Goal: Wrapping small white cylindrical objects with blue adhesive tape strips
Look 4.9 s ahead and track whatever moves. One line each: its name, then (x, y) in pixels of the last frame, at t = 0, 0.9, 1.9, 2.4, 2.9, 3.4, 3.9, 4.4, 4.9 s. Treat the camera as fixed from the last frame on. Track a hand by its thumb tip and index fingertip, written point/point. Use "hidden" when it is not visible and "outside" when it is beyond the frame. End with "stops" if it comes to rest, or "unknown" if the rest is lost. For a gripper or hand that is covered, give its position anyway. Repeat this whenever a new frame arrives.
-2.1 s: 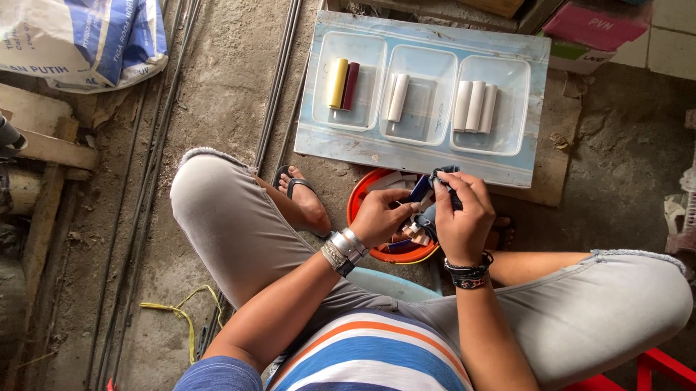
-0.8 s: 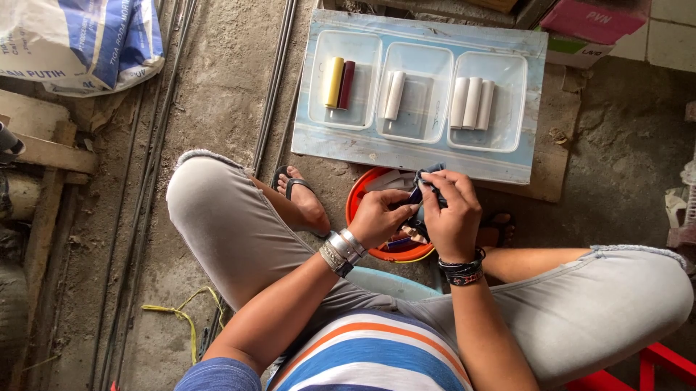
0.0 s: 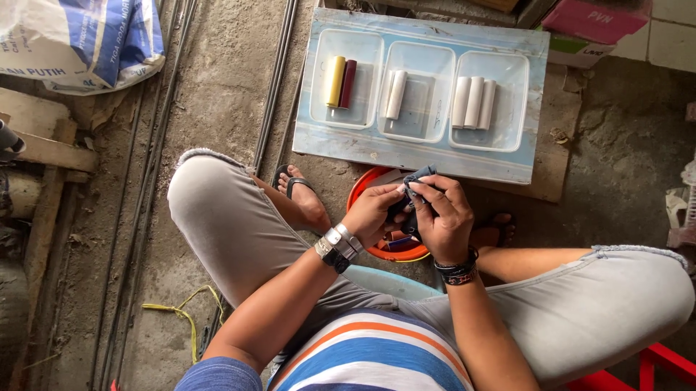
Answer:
dark blue glossy trim piece: (400, 202) (399, 202) (403, 196) (403, 196) (412, 188) (418, 167) (405, 156) (424, 175) (429, 178)
blue-gray cloth rag: (418, 199) (414, 195) (418, 192) (416, 198) (431, 196) (443, 203) (437, 219) (421, 207) (424, 208)
left hand: (404, 194)/(413, 195) (406, 192)/(415, 193) (413, 198)/(418, 189) (407, 203)/(416, 196) (423, 196)/(429, 182) (426, 178)/(421, 181) (409, 155)/(414, 153) (419, 214)/(426, 175) (421, 203)/(433, 182)
right hand: (412, 192)/(413, 185) (404, 195)/(406, 188) (410, 196)/(411, 189) (411, 191)/(409, 185) (429, 185)/(427, 176) (444, 178)/(447, 168) (431, 190)/(434, 178) (418, 190)/(414, 187) (425, 185)/(424, 178)

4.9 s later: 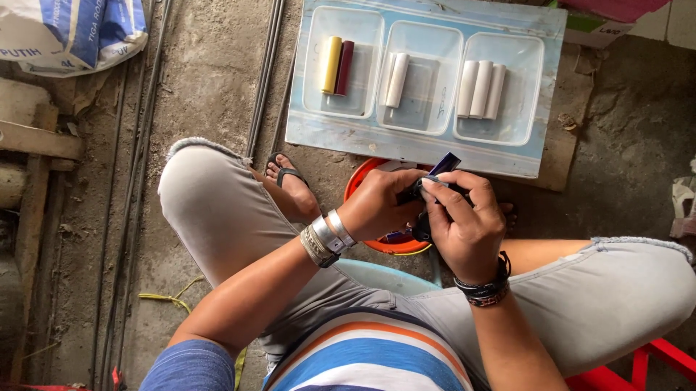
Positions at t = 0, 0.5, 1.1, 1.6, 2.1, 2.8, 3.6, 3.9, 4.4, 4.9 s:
dark blue glossy trim piece: (431, 177) (428, 188) (430, 187) (433, 186) (433, 192) (420, 194) (419, 195) (424, 193) (412, 192) (413, 198)
blue-gray cloth rag: (425, 213) (445, 198) (458, 201) (463, 218) (466, 219) (440, 198) (434, 193) (444, 191) (431, 192) (428, 197)
left hand: (422, 203)/(435, 181) (429, 206)/(438, 192) (429, 204)/(436, 178) (428, 203)/(435, 180) (427, 208)/(434, 188) (425, 202)/(436, 188) (419, 201)/(427, 198) (424, 202)/(432, 189) (420, 198)/(427, 191) (421, 203)/(414, 209)
right hand: (427, 188)/(427, 181) (452, 173)/(453, 168) (439, 179)/(456, 170) (453, 181)/(463, 183) (447, 190)/(466, 188) (440, 202)/(434, 189) (443, 184)/(434, 172) (449, 181)/(445, 168) (425, 198)/(422, 186) (428, 186)/(423, 174)

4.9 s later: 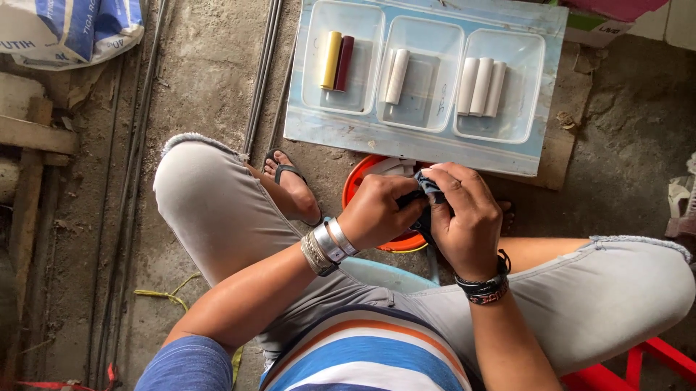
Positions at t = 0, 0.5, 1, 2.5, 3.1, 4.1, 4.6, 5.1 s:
dark blue glossy trim piece: (414, 195) (426, 194) (431, 184) (422, 177) (419, 182) (425, 196) stops
blue-gray cloth rag: (430, 194) (443, 192) (453, 204) (425, 228) (458, 214) (444, 222) stops
left hand: (422, 200)/(414, 206) (423, 203)/(429, 198) (427, 195)/(434, 186) (413, 164)/(432, 149) (417, 169)/(417, 138) (431, 192)/(431, 155) (425, 187)/(427, 158) (424, 185)/(425, 158)
right hand: (429, 183)/(424, 171) (446, 175)/(447, 166) (474, 161)/(458, 183) (421, 217)/(421, 208) (465, 192)/(454, 171) (436, 197)/(441, 200) (438, 198)/(440, 188) (438, 197)/(440, 188)

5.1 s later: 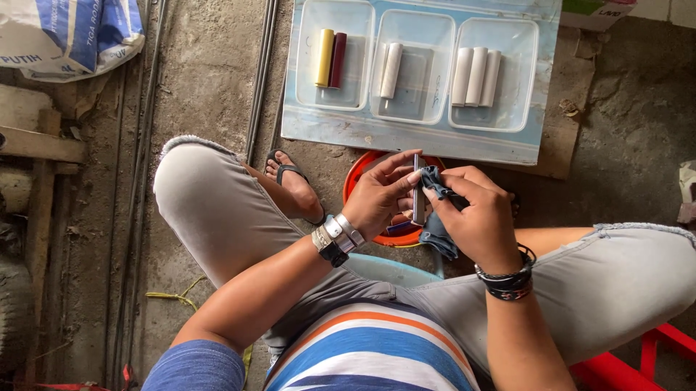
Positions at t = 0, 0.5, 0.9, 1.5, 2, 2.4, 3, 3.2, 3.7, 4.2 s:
blue-gray cloth rag: (438, 213) (449, 229) (459, 199) (444, 219) (446, 235) (453, 238) (442, 208) (441, 212) (442, 224) (443, 234)
left hand: (418, 177)/(419, 151) (419, 178)/(418, 153) (433, 189)/(432, 156) (424, 185)/(421, 155) (416, 173)/(410, 145) (413, 169)/(407, 145) (432, 193)/(429, 161) (429, 190)/(425, 160) (423, 181)/(419, 155) (413, 171)/(407, 148)
right hand: (432, 189)/(434, 180) (435, 224)/(429, 212) (462, 171)/(476, 153) (437, 185)/(437, 176) (430, 210)/(427, 194) (427, 217)/(423, 203) (435, 173)/(439, 164) (436, 177)/(438, 170) (431, 192)/(431, 186) (427, 206)/(425, 198)

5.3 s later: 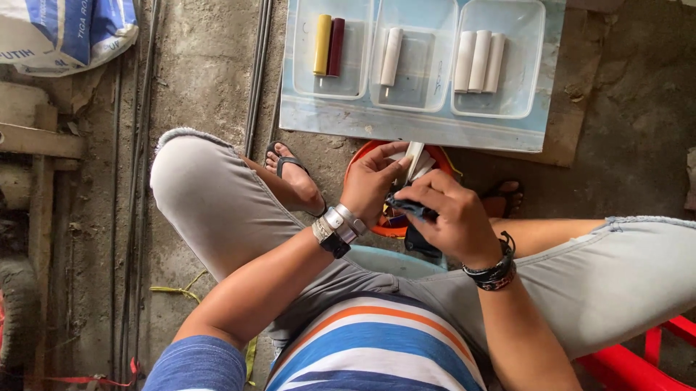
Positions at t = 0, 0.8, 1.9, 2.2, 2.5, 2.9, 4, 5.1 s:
dark blue glossy trim piece: (409, 168) (417, 185) (413, 175) (408, 168) (412, 168) (412, 174) (422, 180) (419, 179)
blue-gray cloth rag: (416, 219) (439, 188) (451, 185) (422, 216) (426, 210) (428, 202) (443, 186) (435, 189)
left hand: (405, 160)/(403, 145) (421, 174)/(429, 163) (418, 165)/(428, 153) (409, 158)/(416, 141) (413, 162)/(418, 135) (412, 159)/(422, 140) (427, 197)/(439, 147) (427, 192)/(439, 162)
right hand: (402, 209)/(396, 195) (432, 165)/(441, 154) (448, 159)/(452, 153) (404, 201)/(399, 194) (410, 197)/(405, 186) (427, 183)/(415, 174) (445, 170)/(446, 154) (435, 177)/(426, 158)

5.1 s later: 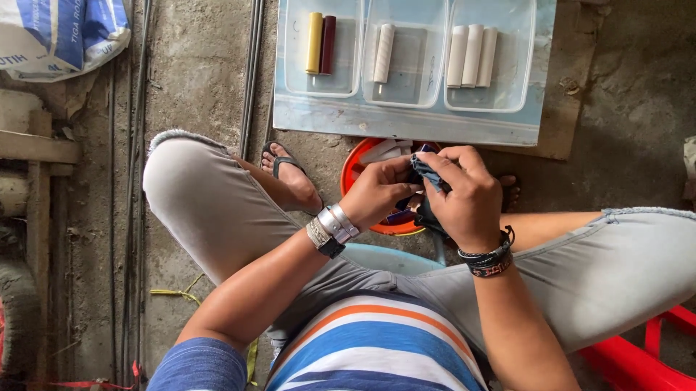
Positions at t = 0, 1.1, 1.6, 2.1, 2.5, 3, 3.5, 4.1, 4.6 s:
blue-gray cloth rag: (430, 186) (437, 191) (437, 184) (444, 181) (429, 185) (444, 178) (424, 189) (432, 180) (452, 175)
left hand: (422, 189)/(433, 158) (410, 164)/(421, 151) (406, 162)/(424, 152) (421, 178)/(426, 151) (417, 185)/(427, 168) (421, 187)/(430, 170) (410, 183)/(421, 172) (415, 185)/(422, 172) (414, 166)/(422, 159)
right hand: (430, 173)/(420, 155) (431, 173)/(426, 159) (435, 166)/(429, 151) (443, 161)/(441, 147) (423, 172)/(416, 157) (438, 158)/(440, 145) (417, 177)/(411, 163) (430, 164)/(427, 151) (452, 154)/(454, 139)

